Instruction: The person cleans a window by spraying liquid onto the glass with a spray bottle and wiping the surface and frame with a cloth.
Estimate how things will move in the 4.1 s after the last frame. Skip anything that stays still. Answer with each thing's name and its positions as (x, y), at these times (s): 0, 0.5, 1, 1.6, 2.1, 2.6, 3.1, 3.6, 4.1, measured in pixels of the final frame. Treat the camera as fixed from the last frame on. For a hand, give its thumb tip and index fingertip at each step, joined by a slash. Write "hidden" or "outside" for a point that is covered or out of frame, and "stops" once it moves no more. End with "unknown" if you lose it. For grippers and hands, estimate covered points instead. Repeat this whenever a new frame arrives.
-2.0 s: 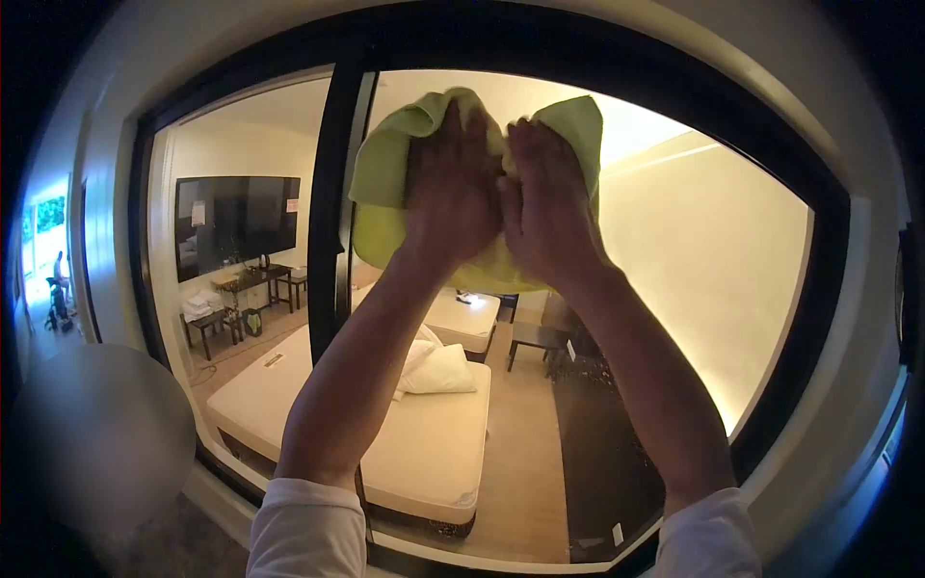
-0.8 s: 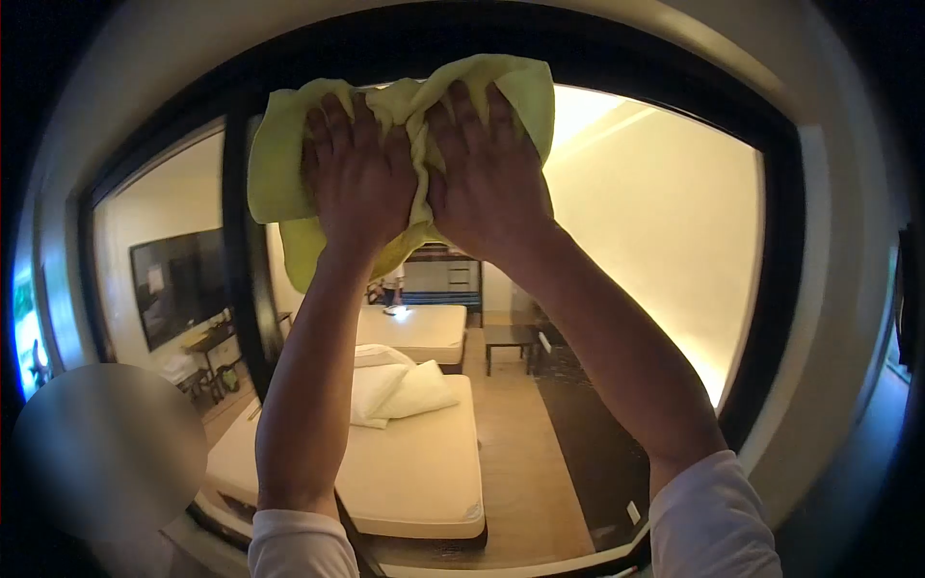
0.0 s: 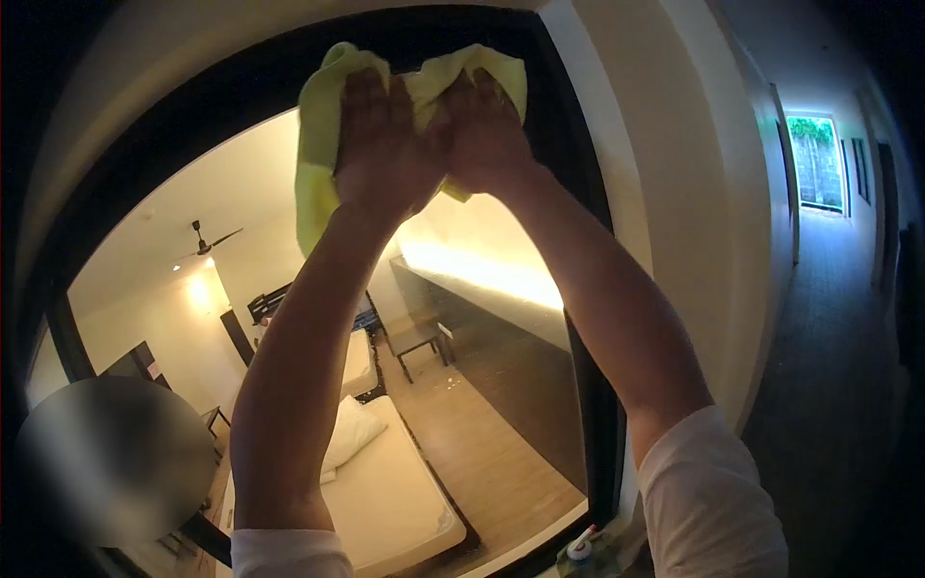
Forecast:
bright yellow-green cloth: (409, 123) (452, 233) (421, 360) (200, 397) (219, 413) (193, 487) (183, 485) (336, 432) (400, 447)
left hand: (440, 114)/(391, 73) (490, 235)/(448, 173) (460, 361)/(409, 299) (211, 407)/(151, 387) (232, 418)/(175, 375) (203, 488)/(152, 475) (179, 485)/(142, 467) (342, 432)/(284, 405) (407, 460)/(357, 437)
right hand: (431, 131)/(440, 77) (479, 229)/(496, 178) (445, 346)/(461, 285) (216, 419)/(199, 364) (244, 425)/(238, 373) (213, 501)/(185, 467) (212, 504)/(185, 471) (359, 441)/(363, 407) (413, 471)/(413, 432)

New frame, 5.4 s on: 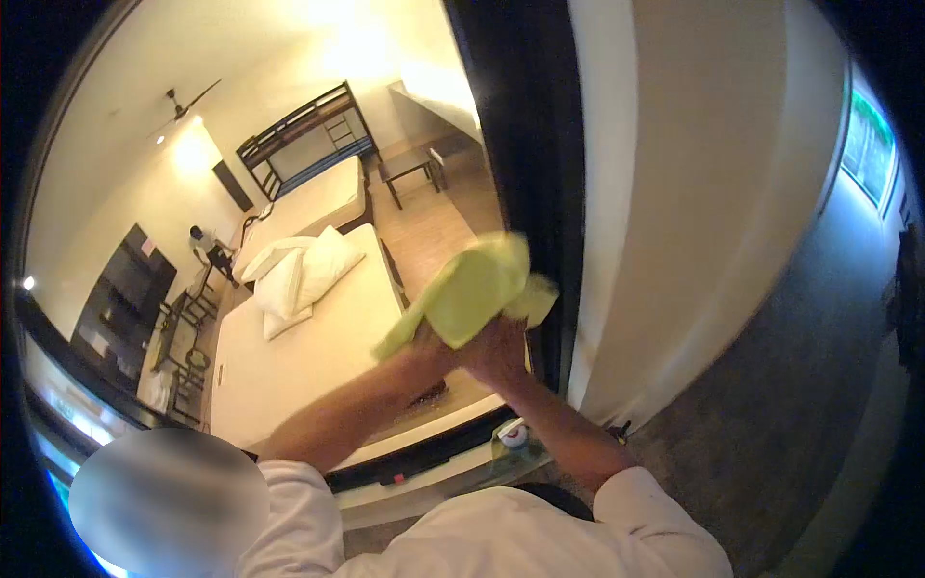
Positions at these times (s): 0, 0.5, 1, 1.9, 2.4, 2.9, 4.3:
bright yellow-green cloth: (474, 292) (511, 259) (451, 290) (226, 356) (248, 395) (181, 415) (292, 358)
left hand: (501, 302)/(500, 266) (537, 268)/(511, 224) (469, 315)/(423, 280) (241, 368)/(195, 335) (271, 420)/(226, 378) (197, 438)/(161, 417) (296, 372)/(234, 352)
right hand: (455, 333)/(474, 287) (474, 314)/(498, 261) (434, 347)/(474, 278) (252, 393)/(240, 354) (273, 411)/(259, 373) (208, 427)/(186, 408) (309, 365)/(315, 330)

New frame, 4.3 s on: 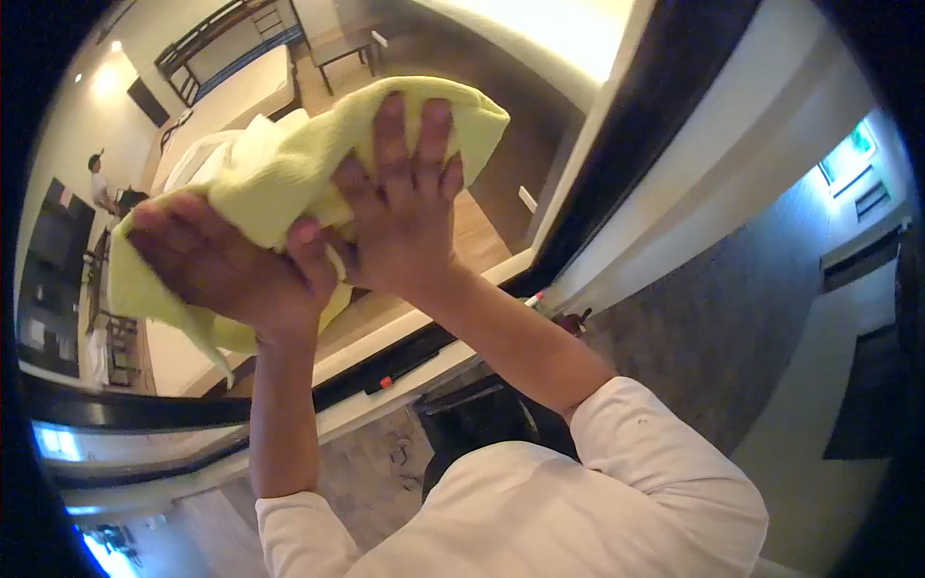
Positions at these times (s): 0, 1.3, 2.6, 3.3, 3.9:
bright yellow-green cloth: (296, 195) (557, 200) (537, 235) (509, 287) (439, 292)
left hand: (313, 216)/(175, 185) (582, 207)/(593, 162) (556, 258)/(560, 210) (454, 289)/(418, 275) (443, 319)/(389, 297)
right hand: (315, 216)/(332, 148) (519, 220)/(548, 175) (506, 261)/(534, 216) (480, 265)/(527, 225) (459, 267)/(495, 230)

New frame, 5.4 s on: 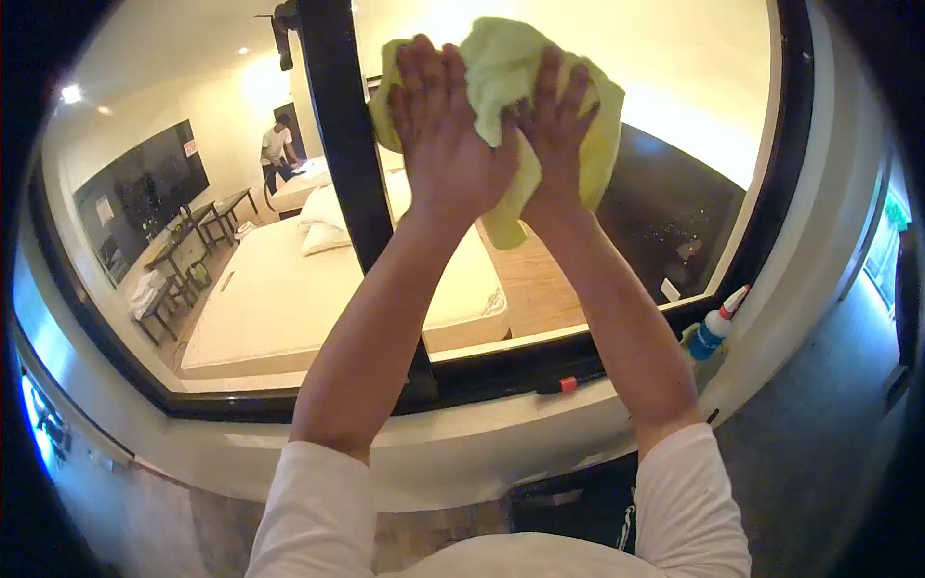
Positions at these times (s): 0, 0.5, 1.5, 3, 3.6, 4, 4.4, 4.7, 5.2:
bright yellow-green cloth: (503, 113) (500, 188) (659, 203) (744, 230) (759, 219) (743, 259) (723, 294) (743, 314) (750, 257)
blue spray bottle with white and red trigger: (711, 331) (711, 331) (711, 331) (711, 331) (711, 331) (732, 344) (681, 367) (680, 398) (759, 526)
dull green cloth: (707, 355) (707, 355) (707, 355) (707, 355) (707, 355) (707, 355) (685, 355) (687, 388) (794, 451)
left hand: (516, 132)/(456, 60) (502, 210)/(440, 146) (669, 227)/(635, 191) (737, 237)/(760, 212) (768, 229)/(787, 197) (748, 260)/(768, 245) (732, 278)/(750, 272) (749, 299)/(767, 293) (763, 230)/(781, 233)
right hand: (496, 141)/(516, 80) (486, 210)/(499, 151) (655, 209)/(655, 177) (712, 222)/(737, 220) (719, 213)/(740, 218) (714, 287)/(711, 277) (718, 367)/(718, 369) (715, 398)/(714, 398) (812, 466)/(810, 466)

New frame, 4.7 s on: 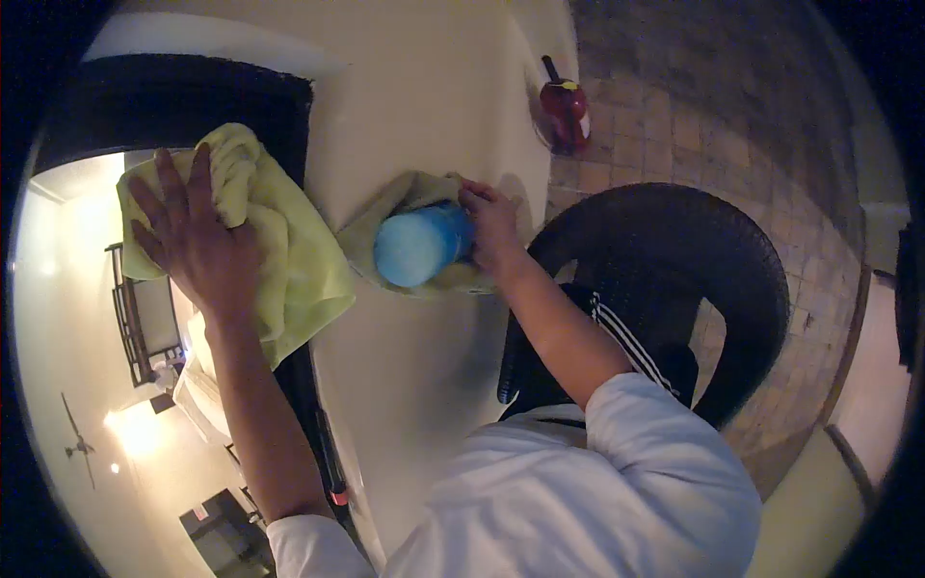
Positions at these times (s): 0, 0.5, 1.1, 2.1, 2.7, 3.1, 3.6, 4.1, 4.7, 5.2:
bright yellow-green cloth: (246, 243) (118, 303) (167, 278) (122, 336) (72, 289) hidden hidden hidden (115, 350) (197, 470)
blue spray bottle with white and red trigger: (425, 241) (729, 428) (674, 377) (607, 303) (525, 405) (525, 405) (525, 405) (525, 405) (525, 405) hidden
dull green cloth: (412, 228) (724, 281) (662, 338) (597, 283) (554, 440) (554, 440) (554, 440) (554, 440) (554, 440) hidden
left hand: (214, 205)/(195, 142) (63, 263)/(48, 198) (117, 250)/(111, 227) (70, 281)/(42, 214) unknown
right hand: (448, 191)/(450, 180) (795, 293)/(790, 261) (695, 374)/(683, 339) (603, 280)/(614, 254) (202, 346)/(177, 292) unknown

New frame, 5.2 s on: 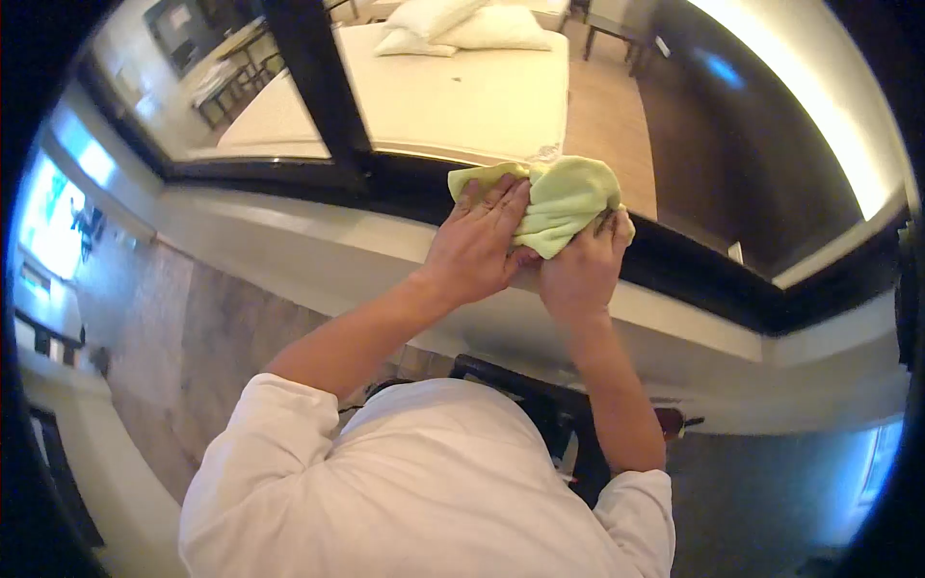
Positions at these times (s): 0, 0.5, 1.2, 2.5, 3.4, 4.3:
bright yellow-green cloth: (549, 202) (497, 194) (420, 210) (501, 210) (523, 201) (764, 287)
black squeegee with red accent: (500, 164) (500, 164) hidden (568, 302) hidden (592, 280)
left hand: (535, 246)/(523, 179) (481, 232)/(453, 172) (461, 247)/(407, 219) (543, 261)/(527, 232) (540, 243)/(524, 220) (549, 230)/(531, 237)
right hand: (550, 228)/(563, 193) (492, 226)/(497, 191) (441, 245)/(430, 223) (510, 190)/(490, 188) (527, 209)/(526, 192) (796, 291)/(794, 285)

